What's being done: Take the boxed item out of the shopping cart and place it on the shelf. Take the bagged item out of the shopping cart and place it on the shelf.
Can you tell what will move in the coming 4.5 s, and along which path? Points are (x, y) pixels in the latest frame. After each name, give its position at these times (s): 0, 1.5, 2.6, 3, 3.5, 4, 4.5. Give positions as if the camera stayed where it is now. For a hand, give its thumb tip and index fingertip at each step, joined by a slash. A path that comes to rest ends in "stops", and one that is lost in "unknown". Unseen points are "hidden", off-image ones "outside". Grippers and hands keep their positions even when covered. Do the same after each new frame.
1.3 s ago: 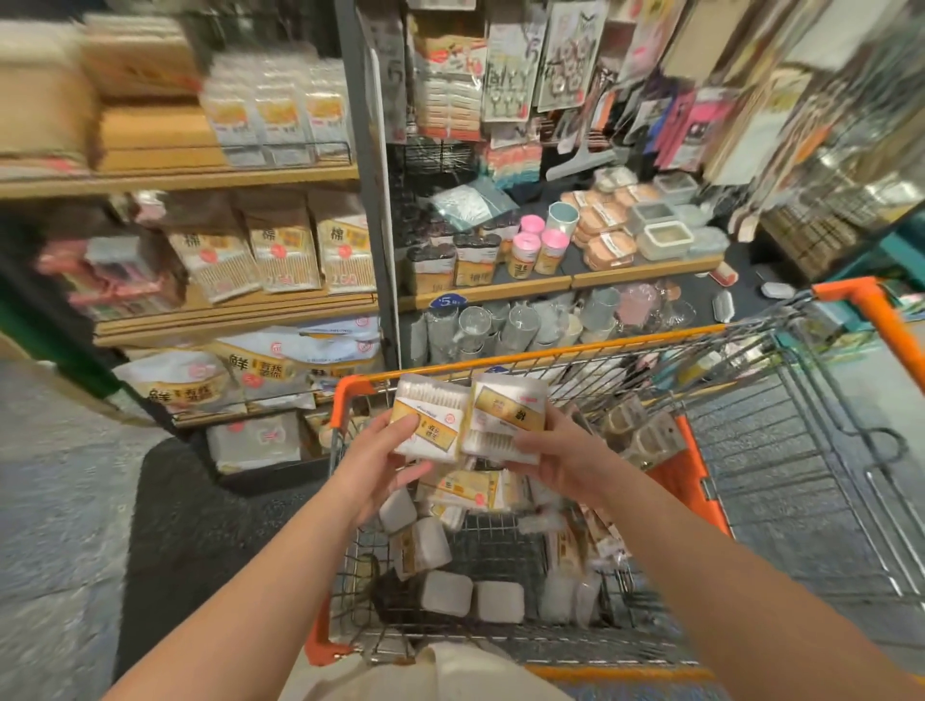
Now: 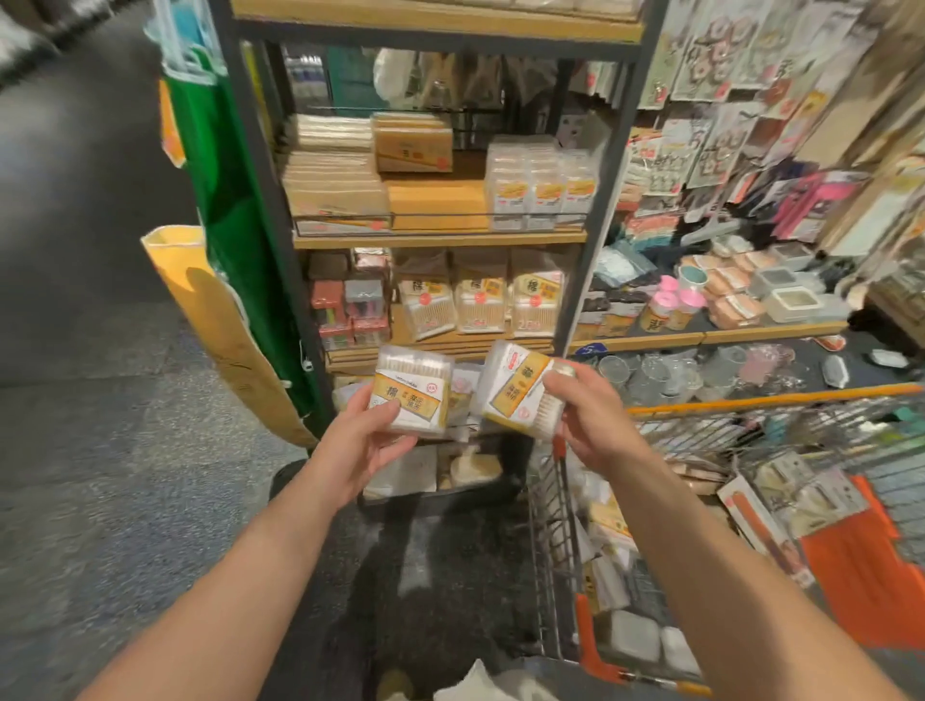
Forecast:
square cotton swab box with yellow label: (410, 389) outside outside outside outside hidden hidden
square cotton swab box with yellow label: (520, 389) outside outside outside outside hidden hidden
left hand: (400, 406)/(402, 380) outside outside outside (589, 5)/outside (897, 433)/(886, 416) (757, 514)/(749, 507)
right hand: (539, 379)/(531, 368) outside outside outside (623, 36)/(659, 9) outside (822, 594)/(815, 627)

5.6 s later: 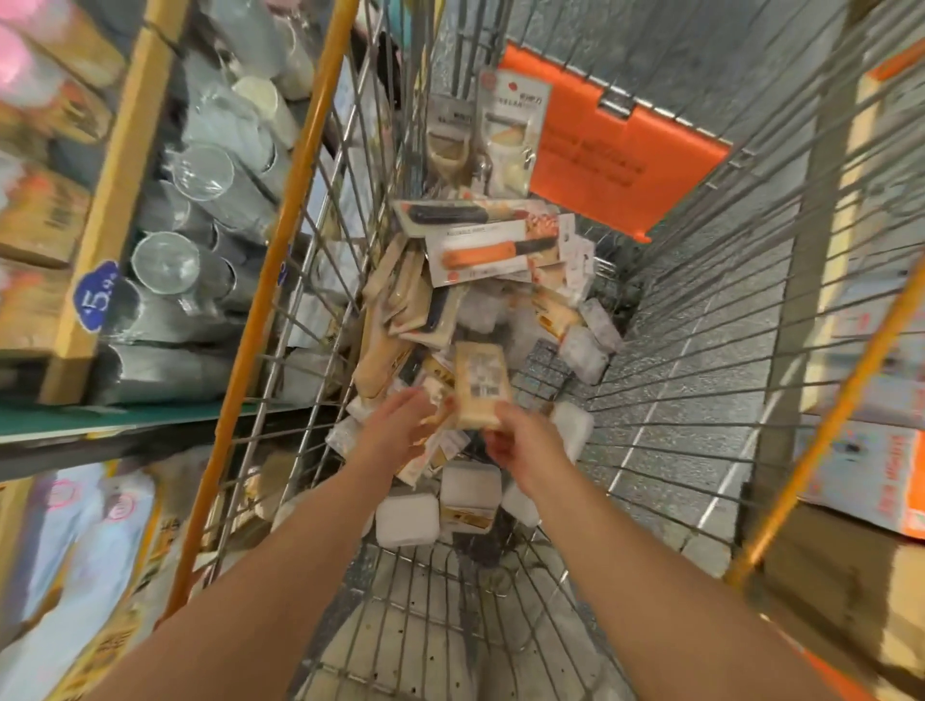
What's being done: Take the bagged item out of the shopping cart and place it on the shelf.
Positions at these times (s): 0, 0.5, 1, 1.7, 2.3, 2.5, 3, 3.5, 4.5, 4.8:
flat tan toothpick pack: (481, 384) (481, 415) (374, 479) (358, 467) (395, 433) (423, 430) (411, 458) (373, 459) (347, 509) (349, 496)
flat tan toothpick pack: hidden hidden (428, 408) (420, 427) (513, 382) (499, 419) (454, 432) (390, 446) (365, 492) (366, 479)
flat tan toothpick pack: (379, 364) (379, 364) (379, 364) (379, 364) (379, 364) (379, 364) (379, 364) (379, 364) (372, 384) (418, 412)
left hand: (428, 393)/(426, 388) (464, 442)/(465, 415) (366, 449)/(369, 466) (346, 451)/(350, 460) (381, 438)/(385, 422) (416, 438)/(408, 413) (394, 428)/(403, 409) (389, 447)/(379, 436) (365, 490)/(357, 487) (367, 482)/(360, 471)
right hand: (494, 410)/(490, 416) (529, 390)/(504, 424) (490, 397)/(481, 415) (438, 399)/(453, 414) (540, 413)/(554, 385) (518, 452)/(548, 415) (473, 483)/(499, 442) (478, 441)/(448, 453) (356, 357)/(363, 378) (413, 438)/(429, 436)

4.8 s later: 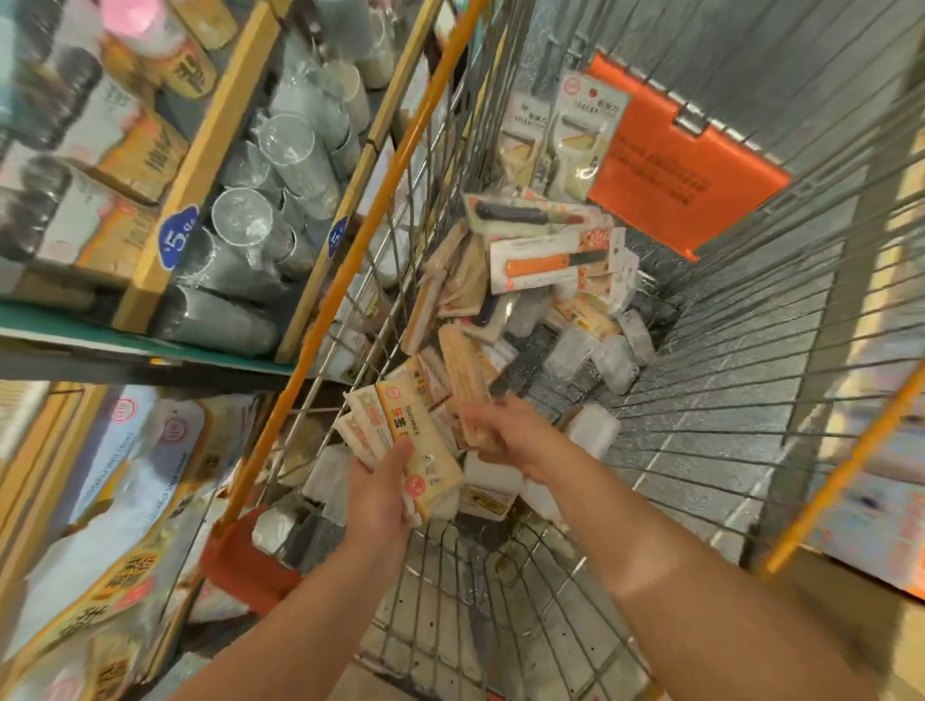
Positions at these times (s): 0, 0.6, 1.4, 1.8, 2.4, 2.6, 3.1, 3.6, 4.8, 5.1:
flat tan toothpick pack: (386, 454) (437, 490) outside outside outside outside hidden hidden hidden hidden
flat tan toothpick pack: (408, 438) (462, 463) outside outside outside outside hidden hidden hidden hidden
flat tan toothpick pack: (467, 382) (561, 497) outside outside outside hidden hidden hidden hidden hidden
left hand: (406, 442)/(398, 434) (463, 459)/(444, 434) outside outside unknown
right hand: (454, 408)/(466, 413) (582, 529)/(590, 422) outside unknown

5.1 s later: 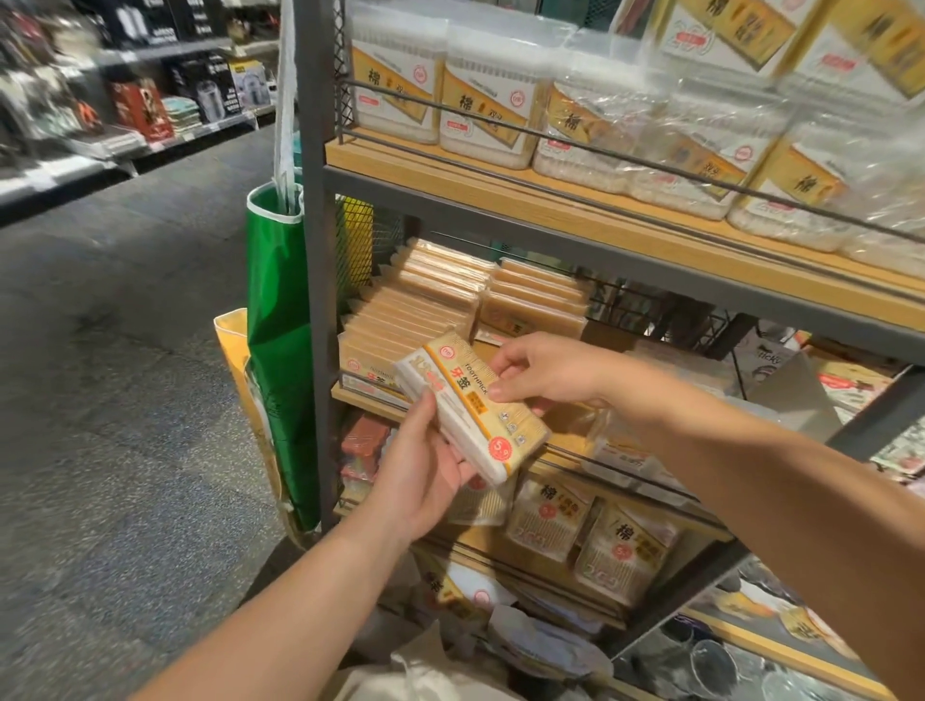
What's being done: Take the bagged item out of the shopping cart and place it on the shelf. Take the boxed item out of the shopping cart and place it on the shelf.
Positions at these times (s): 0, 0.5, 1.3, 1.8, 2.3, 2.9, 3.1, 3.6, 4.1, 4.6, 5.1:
flat tan toothpick pack: (462, 415) (443, 418) (455, 410) (459, 392) (540, 352) (517, 354) (514, 358) (515, 389) hidden hidden hidden
flat tan toothpick pack: (474, 403) (528, 347) (520, 342) (523, 323) (523, 323) (523, 323) (523, 323) (523, 323) hidden hidden hidden
left hand: (440, 391)/(466, 381) (443, 405)/(439, 389) (447, 403)/(452, 379) (447, 383)/(454, 362) (465, 392)/(459, 373) (457, 408)/(451, 394) (465, 420)/(467, 413) (609, 690)/(619, 700) outside outside outside
right hand: (482, 393)/(481, 382) (529, 343)/(531, 343) (518, 331)/(535, 318) (471, 377)/(468, 366) (538, 340)/(545, 338) (498, 338)/(509, 321) (502, 343)/(513, 320) outside outside outside outside

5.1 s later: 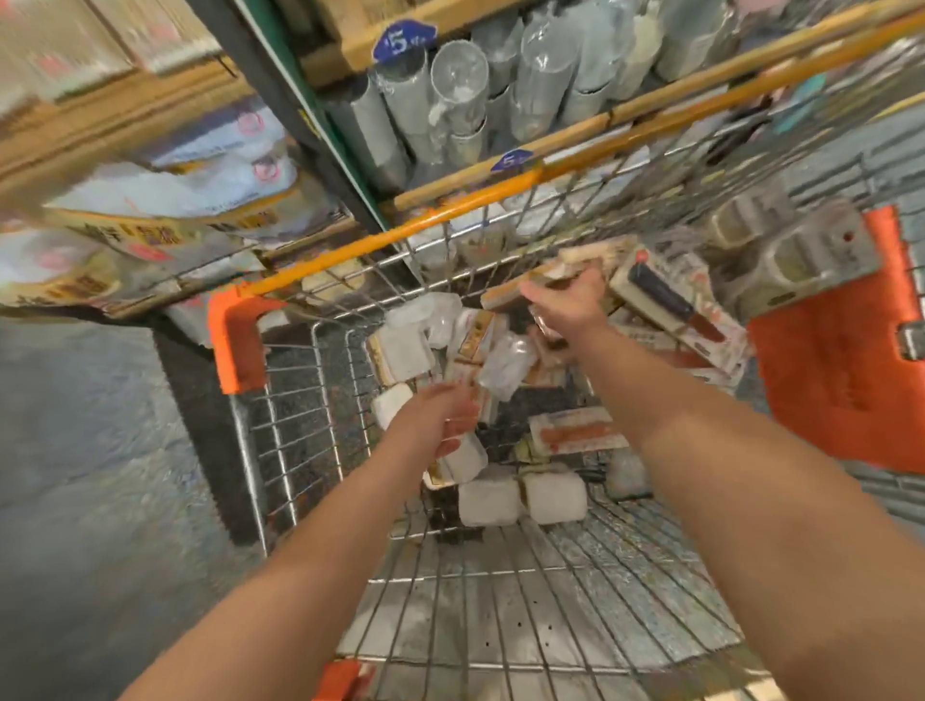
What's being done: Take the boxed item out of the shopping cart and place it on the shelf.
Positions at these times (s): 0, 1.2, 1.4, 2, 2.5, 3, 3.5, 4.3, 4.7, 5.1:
flat tan toothpick pack: (556, 296) (524, 427) (523, 451) (513, 453) (450, 429) (397, 471) (409, 470) (398, 428) (375, 441) (287, 458)
small clear floss pick box: (506, 364) (506, 364) (506, 364) (506, 364) (506, 364) (506, 364) (493, 391) (405, 420) (380, 428) (298, 435)
small clear floss pick box: (474, 335) (474, 335) (474, 335) (474, 335) (474, 335) (474, 335) (474, 335) (463, 353) (440, 327) (403, 380)
left hand: (469, 382)/(466, 387) (536, 398)/(518, 385) (531, 434)/(515, 423) (517, 441)/(497, 431) (439, 418)/(428, 413) (398, 460)/(386, 460) (397, 455)/(364, 426) (399, 408)/(387, 411) (374, 419)/(366, 412) (288, 422)/(300, 397)
right hand: (510, 286)/(563, 278) (551, 365)/(544, 393) (582, 396)/(562, 424) (713, 410)/(725, 413) (630, 443)/(635, 458) (537, 432)/(547, 434) (501, 402)/(502, 407) (450, 333)/(467, 326) (441, 321)/(449, 335) (424, 358)/(423, 380)

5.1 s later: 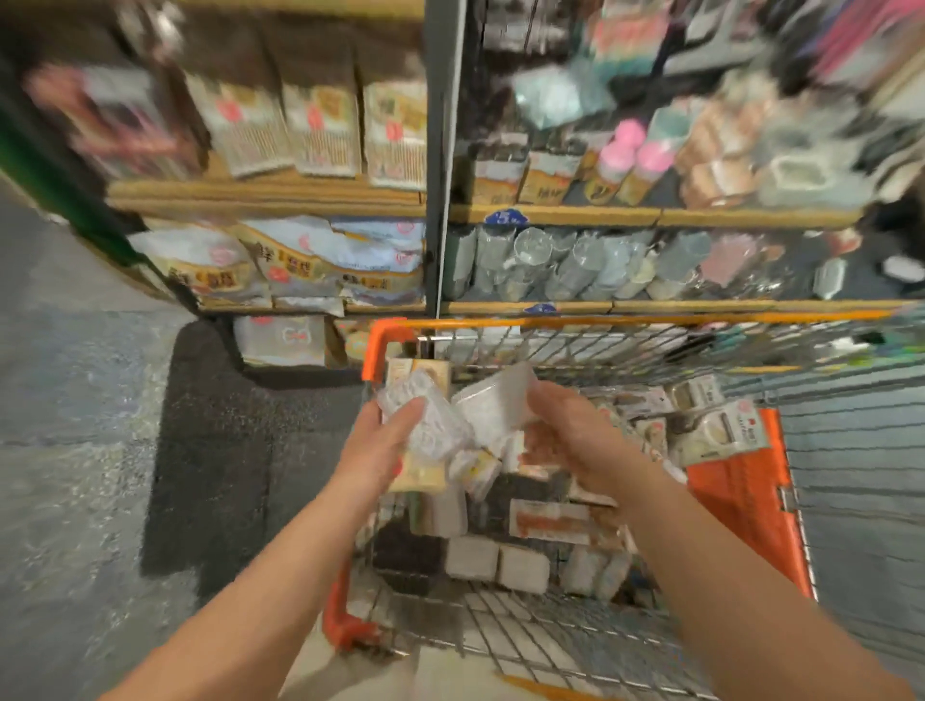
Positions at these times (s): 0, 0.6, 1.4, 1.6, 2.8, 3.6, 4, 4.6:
flat tan toothpick pack: (418, 425) outside outside outside outside outside outside outside
small clear floss pick box: (425, 415) outside outside outside outside outside outside outside
small clear floss pick box: (494, 405) (61, 290) (56, 100) (137, 16) outside outside outside outside
left hand: (426, 403)/(420, 396) outside outside outside outside outside outside outside
right hand: (524, 390)/(516, 404) (39, 289)/(48, 272) (13, 100)/(26, 17) outside outside outside outside outside

